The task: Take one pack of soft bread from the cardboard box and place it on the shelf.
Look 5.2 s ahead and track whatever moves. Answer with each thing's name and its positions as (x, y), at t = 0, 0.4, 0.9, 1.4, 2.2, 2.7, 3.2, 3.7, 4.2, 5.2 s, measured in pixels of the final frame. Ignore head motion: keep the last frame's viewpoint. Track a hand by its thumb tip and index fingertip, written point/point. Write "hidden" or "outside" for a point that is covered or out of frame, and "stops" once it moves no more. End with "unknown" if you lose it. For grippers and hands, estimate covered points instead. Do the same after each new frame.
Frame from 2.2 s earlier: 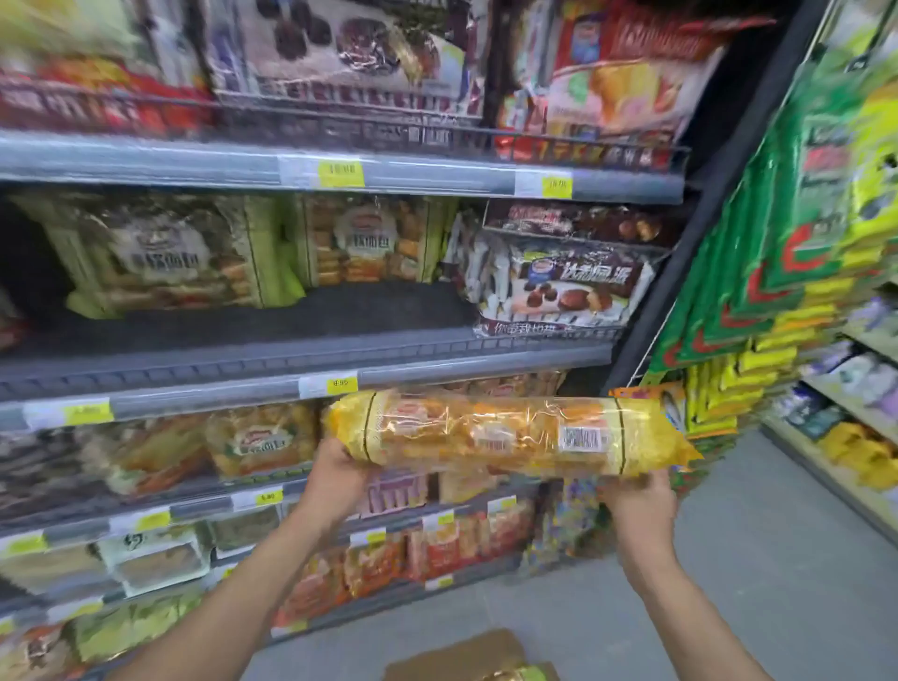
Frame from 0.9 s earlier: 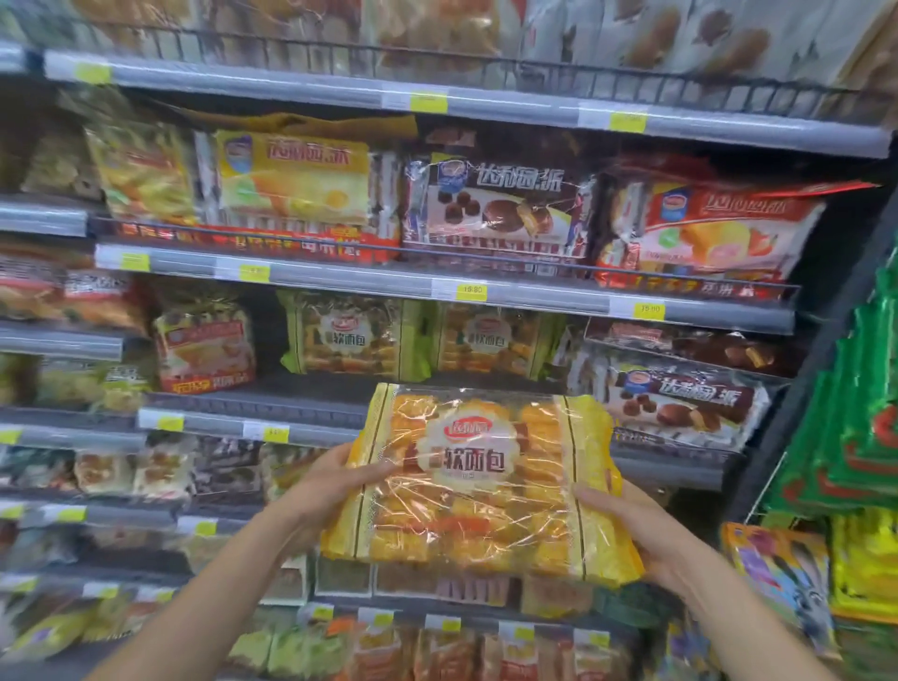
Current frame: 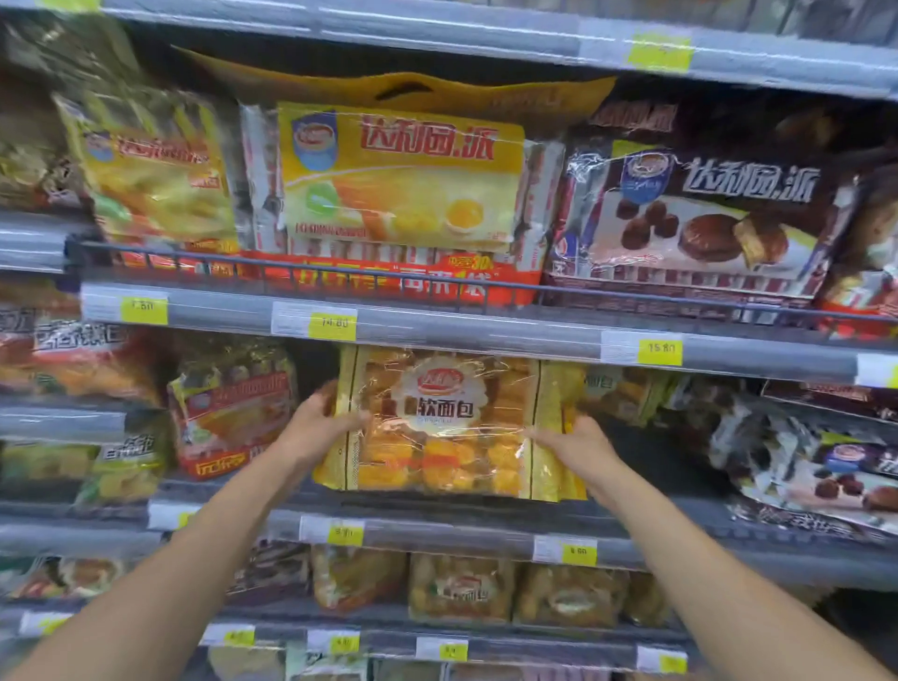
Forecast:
yellow-edged soft bread pack: (449, 424) (433, 418) (430, 414) (435, 405) (424, 388) stops
left hand: (378, 411)/(350, 383) (363, 422)/(344, 386) (370, 457)/(375, 430) (368, 440)/(380, 430) (485, 542)/(500, 493) outside outside outside outside outside
right hand: (517, 418)/(553, 409) (490, 428)/(522, 412) (470, 477)/(466, 439) (474, 453)/(475, 435) (569, 562)/(566, 525) outside outside outside outside outside

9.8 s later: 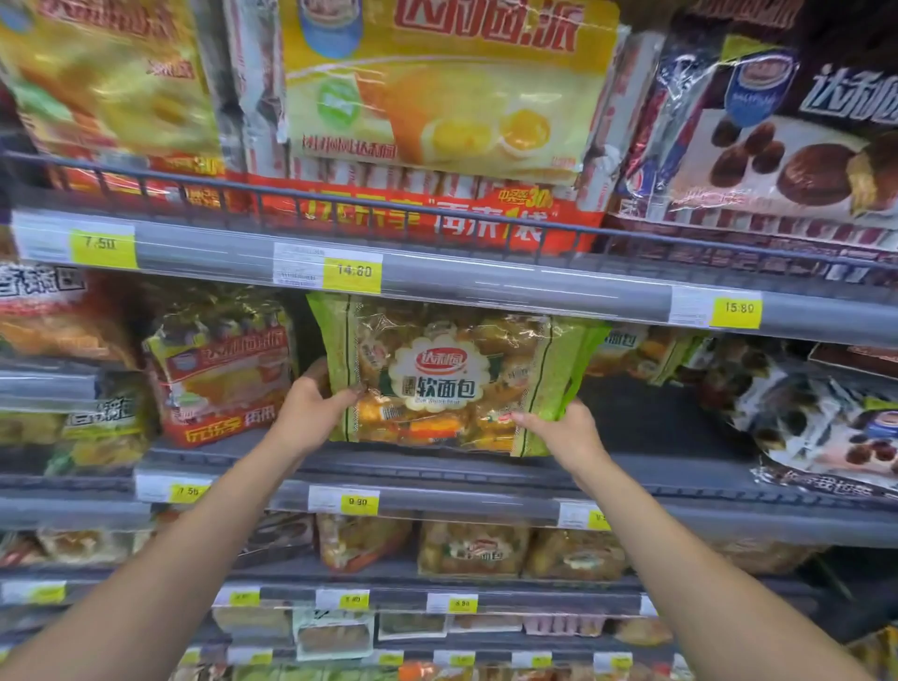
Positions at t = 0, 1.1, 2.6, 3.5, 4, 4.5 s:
green-edged soft bread pack: (446, 376) (492, 424) stops
left hand: (363, 381)/(349, 360) (413, 487)/(391, 410) outside outside outside outside
right hand: (513, 408)/(540, 403) (563, 498)/(593, 443) outside outside outside outside

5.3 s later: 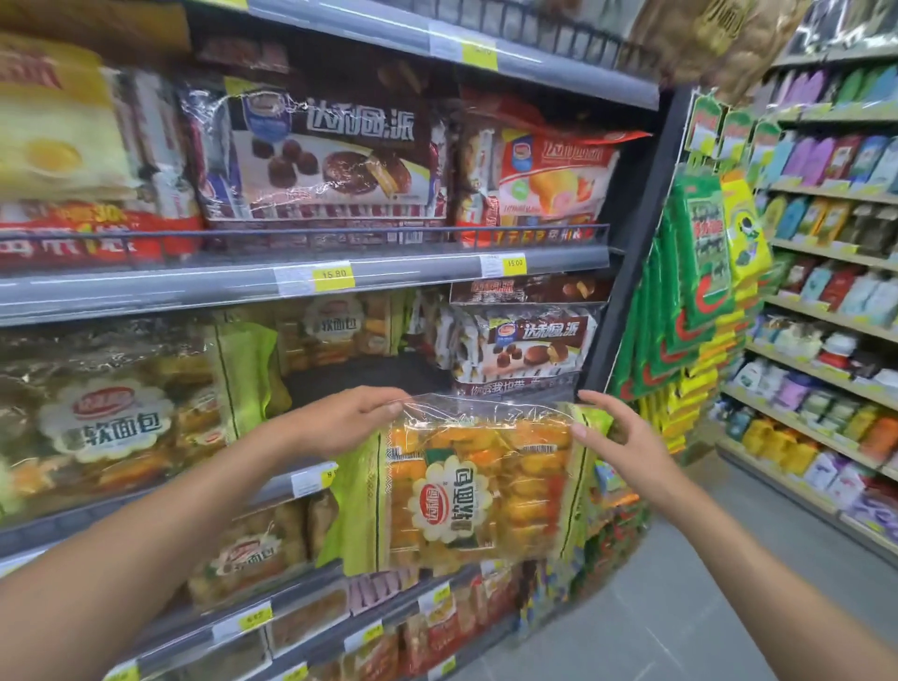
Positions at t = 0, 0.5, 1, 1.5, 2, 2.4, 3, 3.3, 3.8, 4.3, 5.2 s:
green-edged soft bread pack: (466, 484) (454, 460) (459, 467) (474, 460) (431, 447) (447, 446) (513, 504) (514, 512) (467, 434) (419, 396) (367, 346)
left hand: (405, 403)/(421, 415) (366, 395)/(392, 403) (334, 408)/(353, 401) (391, 491)/(398, 441) (370, 413)/(330, 401) (350, 407)/(342, 412) (481, 462)/(465, 392) (475, 449)/(478, 429) (404, 431)/(383, 431) (360, 394)/(297, 398) (311, 374)/(299, 384)
right hand: (568, 424)/(573, 389) (543, 454)/(548, 406) (537, 384)/(553, 368) (558, 394)/(553, 407) (584, 393)/(548, 423) (542, 437)/(532, 434) (494, 445)/(478, 391) (499, 438)/(480, 373) (553, 422)/(560, 420) (484, 401)/(488, 387) (431, 337)/(443, 337)

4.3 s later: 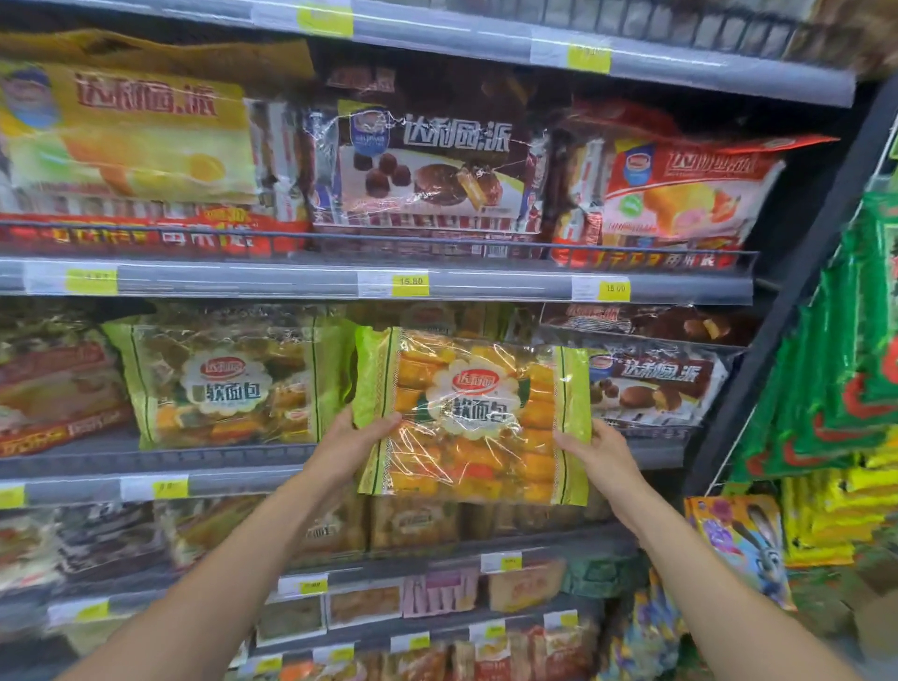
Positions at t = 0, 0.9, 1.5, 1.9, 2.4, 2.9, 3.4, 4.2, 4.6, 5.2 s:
green-edged soft bread pack: (473, 417) (445, 370) (446, 361) (446, 364) (441, 361) (441, 361) (436, 342) stops
left hand: (409, 403)/(362, 394) (386, 374)/(373, 382) (396, 392)/(379, 371) (405, 397)/(403, 361) (404, 383)/(414, 376) (411, 394)/(416, 372) (460, 454)/(462, 420) outside outside outside
right hand: (548, 437)/(559, 422) (509, 357)/(524, 359) (488, 392)/(504, 393) (459, 393)/(468, 375) (458, 388)/(461, 355) (453, 397)/(464, 363) (508, 440)/(512, 411) outside outside outside

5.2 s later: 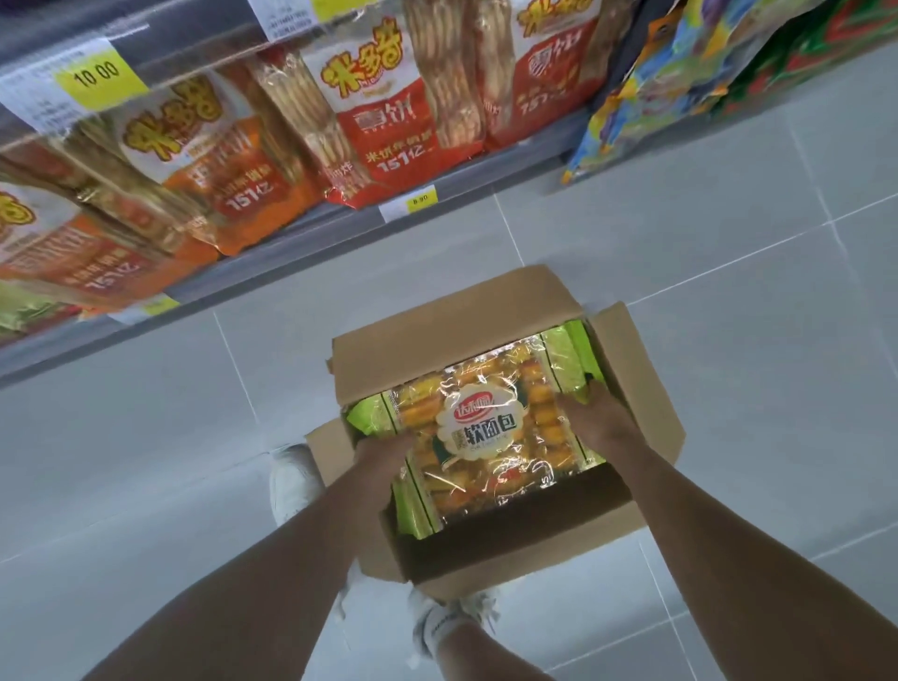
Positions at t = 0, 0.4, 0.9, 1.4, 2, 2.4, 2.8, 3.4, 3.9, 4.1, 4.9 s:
green-edged soft bread pack: (480, 424) (481, 441) (527, 497) hidden hidden hidden hidden hidden hidden hidden hidden
left hand: (421, 439)/(409, 441) (410, 452)/(396, 455) (378, 489)/(345, 473) unknown
right hand: (559, 392)/(589, 378) (589, 414)/(587, 432) (727, 454)/(724, 485) unknown

